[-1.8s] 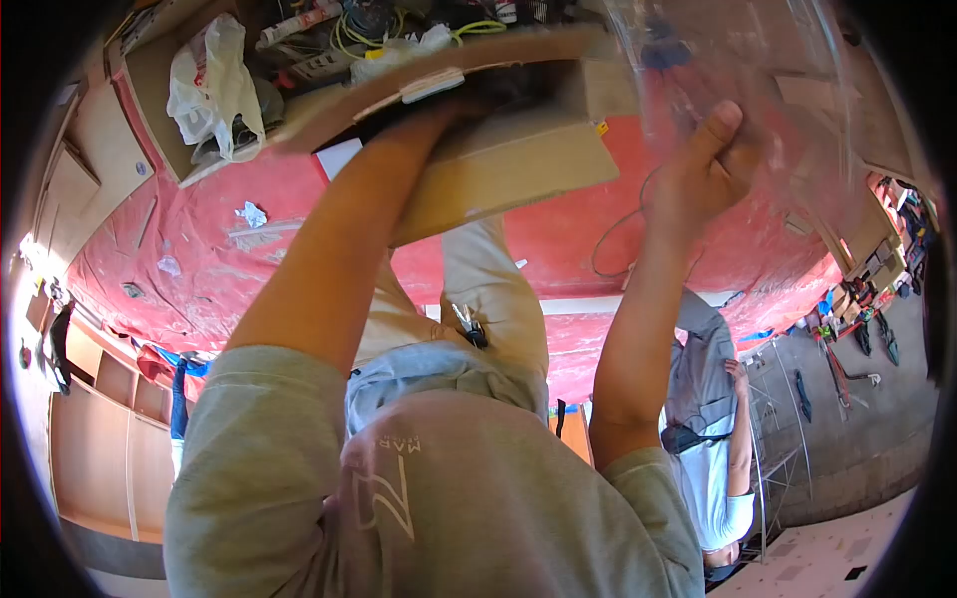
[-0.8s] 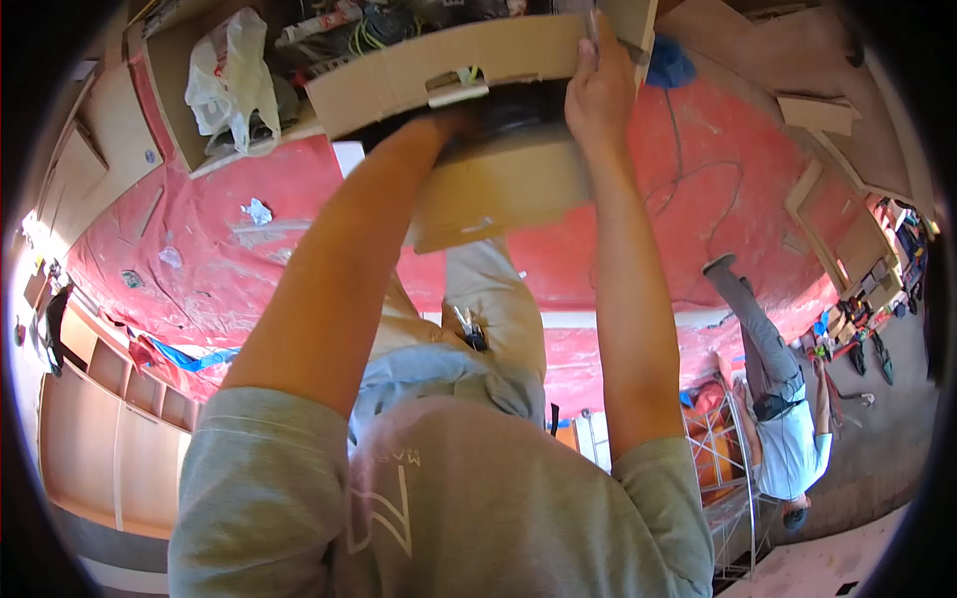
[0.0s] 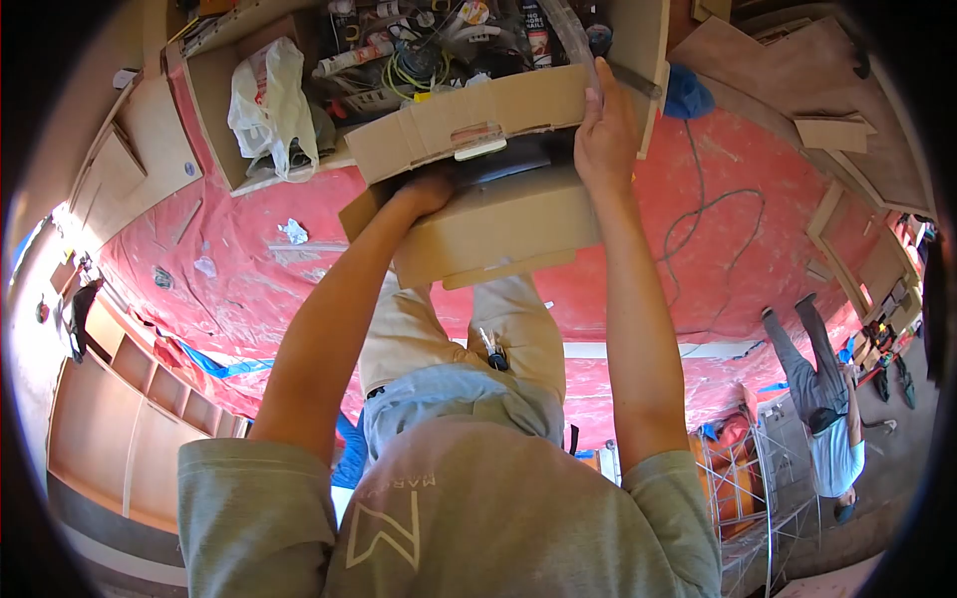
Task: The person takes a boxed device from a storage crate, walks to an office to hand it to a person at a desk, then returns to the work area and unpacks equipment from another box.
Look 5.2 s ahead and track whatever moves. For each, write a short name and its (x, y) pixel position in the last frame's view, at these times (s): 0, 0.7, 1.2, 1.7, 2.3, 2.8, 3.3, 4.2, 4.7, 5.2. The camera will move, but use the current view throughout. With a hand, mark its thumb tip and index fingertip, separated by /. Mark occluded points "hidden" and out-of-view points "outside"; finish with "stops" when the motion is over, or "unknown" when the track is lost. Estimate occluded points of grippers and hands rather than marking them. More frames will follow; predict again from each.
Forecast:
red and brown cardboard drill box: (481, 173) (475, 182) (470, 195) (481, 202) (470, 207) (447, 198) (443, 196) (474, 190) (455, 185) (459, 185)
clear plastic package: (570, 39) (566, 33) (569, 53) (568, 65) (484, 127) (403, 139) (425, 144) (446, 135) (440, 135) (442, 145)
left hand: (459, 178)/(460, 172) (418, 238)/(411, 219) (408, 236)/(406, 199) (387, 194)/(379, 159) (384, 194)/(379, 162) (335, 177)/(333, 165) (278, 136)/(259, 118) outside outside outside
right hand: (591, 94)/(600, 63) (594, 104)/(599, 71) (593, 116)/(600, 86) (591, 120)/(601, 98) (531, 167)/(493, 122) (473, 161)/(432, 129) (483, 178)/(439, 136) (475, 157)/(454, 129) (482, 170)/(446, 128) (481, 177)/(448, 134)

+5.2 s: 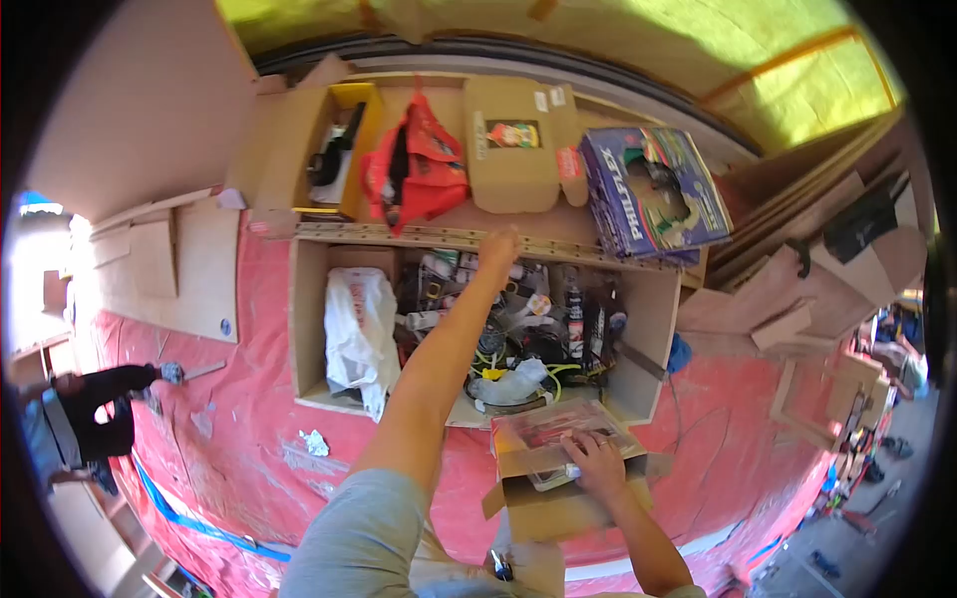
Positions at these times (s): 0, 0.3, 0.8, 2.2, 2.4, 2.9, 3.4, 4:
red and brown cardboard drill box: (568, 471) (575, 465) (575, 473) (460, 522) (434, 538) (492, 563) (434, 510) (399, 458)
clear plastic package: (556, 443) (560, 442) (565, 439) (459, 495) (435, 517) (449, 502) (464, 486) (431, 443)
left hand: (514, 224)/(514, 225) (505, 194)/(512, 194) (455, 188)/(464, 180) (355, 519)/(366, 516) (387, 543)/(397, 538) (409, 537)/(412, 528) (382, 505)/(385, 501) (367, 493)/(374, 492)
right hand: (579, 464)/(567, 437) (581, 462)/(569, 440) (578, 463)/(572, 440) (489, 524)/(476, 499) (471, 551)/(461, 523) (517, 574)/(529, 554) (471, 533)/(482, 504) (435, 479)/(440, 445)

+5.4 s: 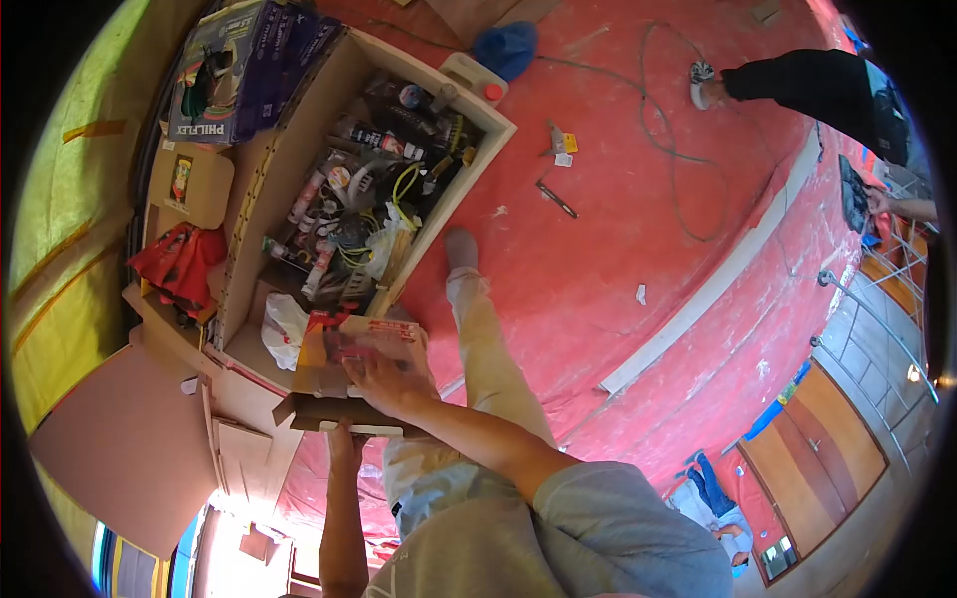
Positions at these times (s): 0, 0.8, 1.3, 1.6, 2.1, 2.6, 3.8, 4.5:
red and brown cardboard drill box: (359, 377) (377, 380) (377, 377) (359, 387) (321, 341) (321, 341) (292, 406) (303, 397)
clear plastic package: (366, 356) (348, 357) (332, 368) (333, 374) (372, 373) (354, 364) (317, 388) (339, 396)
left hand: (348, 415)/(352, 404) (341, 425)/(342, 415) (329, 421)/(327, 413) (304, 425)/(275, 432) (340, 388)/(344, 387) (308, 384)/(296, 386) (320, 424)/(323, 413) (333, 417)/(334, 420)
right hand: (367, 384)/(351, 358) (364, 388)/(344, 363) (355, 392)/(337, 366) (359, 401)/(332, 384) (409, 380)/(377, 364) (372, 358)/(367, 346) (357, 428)/(327, 400) (435, 109)/(421, 96)

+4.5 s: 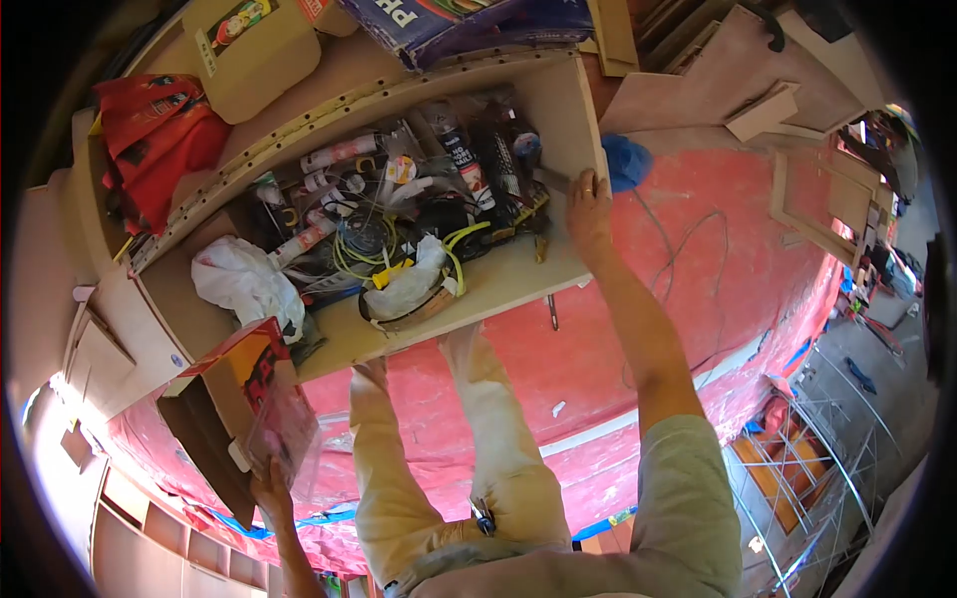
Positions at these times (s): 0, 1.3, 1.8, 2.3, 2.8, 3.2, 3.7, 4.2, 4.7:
long flat metal blade: (556, 179) (358, 148) (380, 141) stops
yellow and black hand tool: (540, 244) (540, 244) (540, 244) (540, 244) (583, 207) hidden hidden hidden hidden
curved black and tan band: (411, 315) (411, 315) (411, 315) (411, 315) (411, 315) (411, 315) (370, 294) (338, 242) hidden
right hand: (574, 206)/(570, 180) (386, 141)/(373, 126) (529, 250)/(536, 242) (573, 203)/(571, 194) (575, 166)/(566, 160) (530, 209)/(537, 203) (366, 265)/(399, 237) (448, 230)/(480, 216) (443, 225)/(448, 199)

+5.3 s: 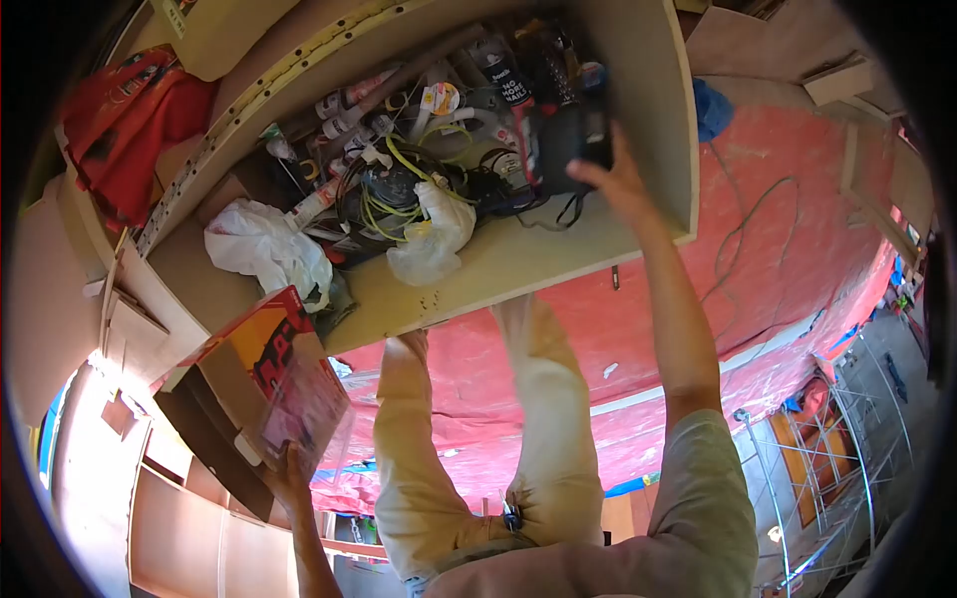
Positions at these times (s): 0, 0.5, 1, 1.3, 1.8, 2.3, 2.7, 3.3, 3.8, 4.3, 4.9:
black pouch: (571, 147) (593, 26) stops
left hand: (293, 445)/(284, 442) (298, 447)/(290, 445) (297, 450)/(294, 447) (299, 450)/(298, 446) (297, 450)/(297, 446) (298, 450)/(303, 453) (300, 450)/(307, 457) (302, 450)/(309, 458) (302, 450)/(308, 457) (301, 451)/(306, 455) (301, 449)/(297, 441)
right hand: (568, 170)/(608, 117) (571, 87)/(571, 68) (463, 288)/(473, 283) (461, 281)/(473, 279) stops

